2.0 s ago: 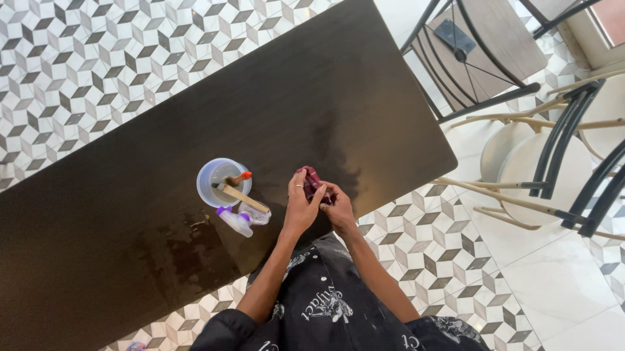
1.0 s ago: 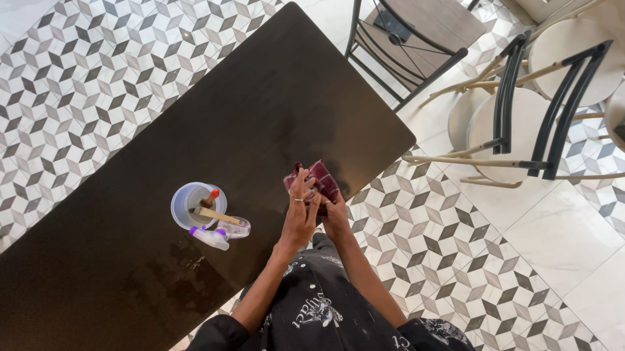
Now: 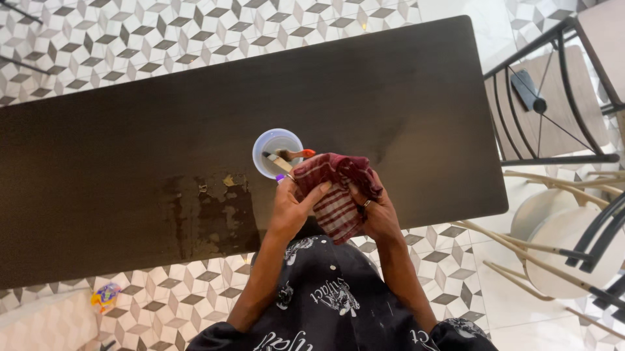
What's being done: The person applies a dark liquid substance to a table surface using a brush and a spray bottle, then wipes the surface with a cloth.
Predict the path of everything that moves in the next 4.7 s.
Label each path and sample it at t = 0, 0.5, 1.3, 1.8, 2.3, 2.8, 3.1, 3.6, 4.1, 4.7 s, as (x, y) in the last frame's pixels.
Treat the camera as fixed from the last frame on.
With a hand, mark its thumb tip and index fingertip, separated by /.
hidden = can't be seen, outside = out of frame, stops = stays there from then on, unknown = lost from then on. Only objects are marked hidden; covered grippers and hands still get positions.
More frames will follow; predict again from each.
maroon plaid cloth: (335, 193) (283, 215) (216, 234) (197, 237) (192, 171) (198, 174) (198, 189) (197, 209) (207, 249) (189, 217)
left hand: (327, 186)/(321, 163) (265, 233)/(267, 220) (215, 258)/(203, 235) (184, 243)/(185, 230) (183, 176)/(184, 164) (187, 176)/(194, 168) (187, 194)/(191, 184) (189, 216)/(191, 204) (207, 254)/(205, 247) (194, 221)/(184, 209)
right hand: (352, 185)/(351, 165) (310, 190)/(286, 182) (230, 221)/(242, 200) (195, 248)/(201, 226) (211, 174)/(196, 157) (224, 180)/(206, 160) (216, 192)/(200, 176) (211, 209)/(198, 198) (224, 253)/(213, 245) (197, 220)/(182, 209)

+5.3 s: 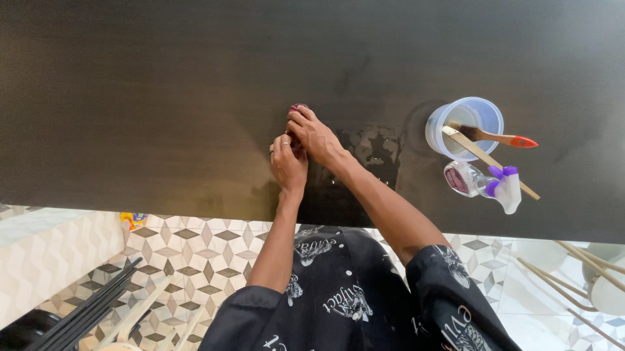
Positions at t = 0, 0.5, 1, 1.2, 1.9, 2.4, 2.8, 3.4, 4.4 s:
maroon plaid cloth: (296, 135) (326, 136) (366, 132) (370, 143) (355, 189) (351, 198) (349, 195) (361, 129) (352, 157)
left hand: (301, 142)/(292, 138) (328, 148)/(323, 141) (357, 142)/(360, 127) (357, 143)/(366, 136) (355, 185)/(357, 187) (350, 194)/(353, 194) (343, 196)/(347, 187) (348, 133)/(358, 122) (348, 150)/(349, 152)
right hand: (303, 140)/(291, 127) (328, 144)/(320, 132) (370, 141)/(365, 129) (376, 151)/(371, 136) (366, 199)/(363, 184) (351, 208)/(355, 197) (353, 205)/(354, 192) (368, 140)/(364, 125) (363, 162)/(357, 153)

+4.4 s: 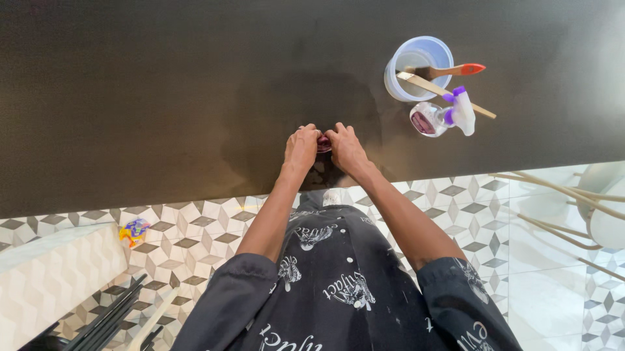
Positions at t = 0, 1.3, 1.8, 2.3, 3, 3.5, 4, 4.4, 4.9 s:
maroon plaid cloth: (323, 143) (306, 171) (310, 155) (309, 149) (303, 163) (300, 180) (301, 183) (298, 185) (274, 178)
left hand: (317, 136)/(319, 139) (296, 176)/(299, 160) (307, 172)/(308, 150) (305, 156)/(307, 146) (302, 167)/(300, 156) (300, 186)/(297, 175) (300, 188)/(298, 178) (301, 193)/(292, 179) (286, 179)/(268, 175)
right hand: (335, 147)/(327, 138) (319, 176)/(314, 160) (322, 149)/(321, 142) (322, 159)/(310, 145) (314, 167)/(304, 154) (311, 185)/(300, 173) (309, 186)/(303, 177) (305, 189)/(302, 176) (275, 175)/(268, 169)

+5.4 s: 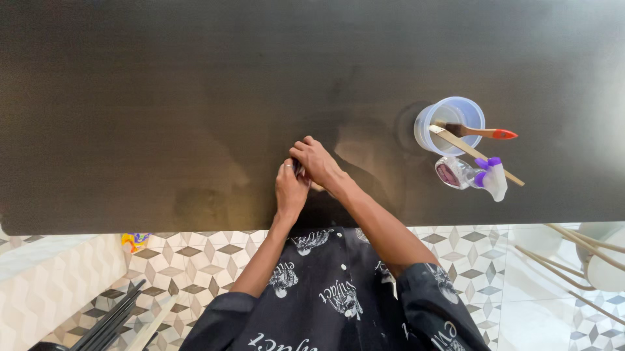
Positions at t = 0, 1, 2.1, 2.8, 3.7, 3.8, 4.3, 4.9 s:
maroon plaid cloth: (298, 168) (342, 181) (347, 189) (332, 186) (345, 150) (350, 151) (386, 152) (416, 141)
round translucent plastic tub: (450, 127) (450, 127) (450, 127) (450, 127) (374, 84) (371, 86) (412, 86) (449, 76)
clear spray bottle with purple and white trigger: (471, 176) (471, 176) (471, 176) (471, 176) (432, 142) (444, 138) (514, 106) (517, 99)
paintbrush with orange-tipped handle: (480, 133) (480, 133) (480, 133) (480, 133) (397, 83) (392, 81) (431, 84) (468, 76)
long thin wooden brush: (475, 154) (475, 154) (475, 154) (475, 154) (400, 106) (400, 102) (444, 92) (484, 79)
left hand: (305, 169)/(295, 160) (342, 185)/(339, 174) (349, 177)/(350, 173) (327, 165)/(330, 151) (344, 117)/(345, 128) (344, 118)/(349, 126) (381, 118)/(380, 130) (419, 107)/(414, 123)
right hand: (302, 167)/(295, 158) (353, 186)/(347, 173) (347, 207)/(342, 195) (360, 191)/(362, 190) (383, 165)/(390, 142) (392, 165)/(397, 140) (454, 131)/(465, 109) (473, 114)/(492, 98)

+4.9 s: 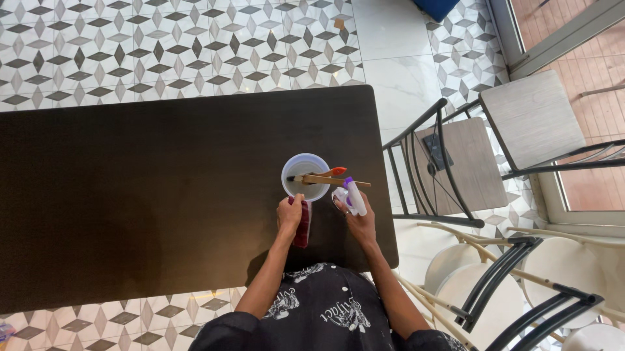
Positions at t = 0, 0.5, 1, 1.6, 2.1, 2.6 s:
maroon plaid cloth: (302, 222) (302, 237) (310, 239) stops
round translucent plastic tub: (306, 177) (289, 176) stops
clear spray bottle with purple and white trigger: (349, 199) (328, 200) stops
paintbrush with orange-tipped handle: (327, 175) (317, 173) (317, 173) (312, 172) stops
long thin wooden brush: (329, 181) (315, 183) stops
left hand: (301, 194)/(300, 206) (297, 207)/(299, 213) (300, 213)/(301, 209) (320, 184)/(324, 176) (313, 190)/(311, 186) (319, 183)/(319, 180)
right hand: (338, 202)/(351, 189) (334, 221)/(353, 216) (304, 231)/(312, 227) (309, 223)/(319, 215) (306, 222)/(318, 222) (306, 223)/(318, 222)

